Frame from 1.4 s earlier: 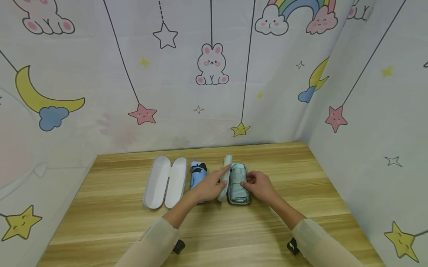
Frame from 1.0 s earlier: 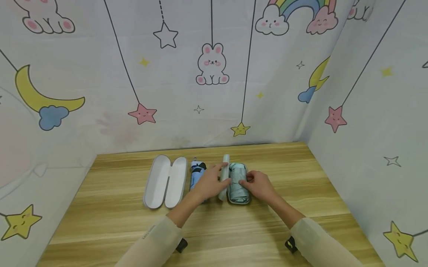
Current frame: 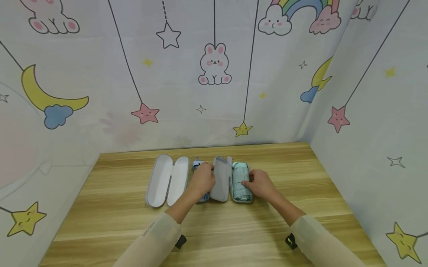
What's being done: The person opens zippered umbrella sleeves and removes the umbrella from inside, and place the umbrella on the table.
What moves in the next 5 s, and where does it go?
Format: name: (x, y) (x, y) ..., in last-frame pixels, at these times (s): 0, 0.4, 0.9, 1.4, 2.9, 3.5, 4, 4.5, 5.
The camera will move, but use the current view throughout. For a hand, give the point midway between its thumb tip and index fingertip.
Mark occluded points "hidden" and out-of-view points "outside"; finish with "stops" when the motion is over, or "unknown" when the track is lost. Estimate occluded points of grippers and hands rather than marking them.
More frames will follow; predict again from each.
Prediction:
mint green folded umbrella: (241, 182) (241, 182) (242, 181) (242, 181) (241, 180) (243, 178) (246, 175) (249, 173) (252, 171)
right hand: (242, 178) (242, 178) (239, 177) (240, 177) (240, 176) (243, 174) (245, 171) (248, 169) (250, 166)

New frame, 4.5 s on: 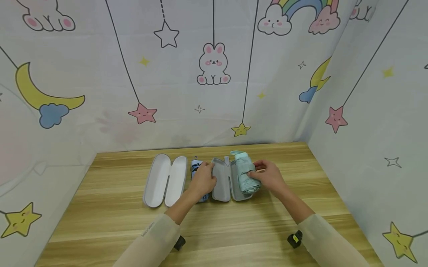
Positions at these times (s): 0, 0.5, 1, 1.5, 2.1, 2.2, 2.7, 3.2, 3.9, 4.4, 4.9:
mint green folded umbrella: (247, 174) (251, 171) (254, 170) (259, 169) (263, 170) (263, 170) (266, 174) (267, 179) stops
right hand: (246, 169) (249, 166) (253, 165) (257, 165) (261, 167) (262, 167) (264, 170) (266, 175) (265, 177) stops

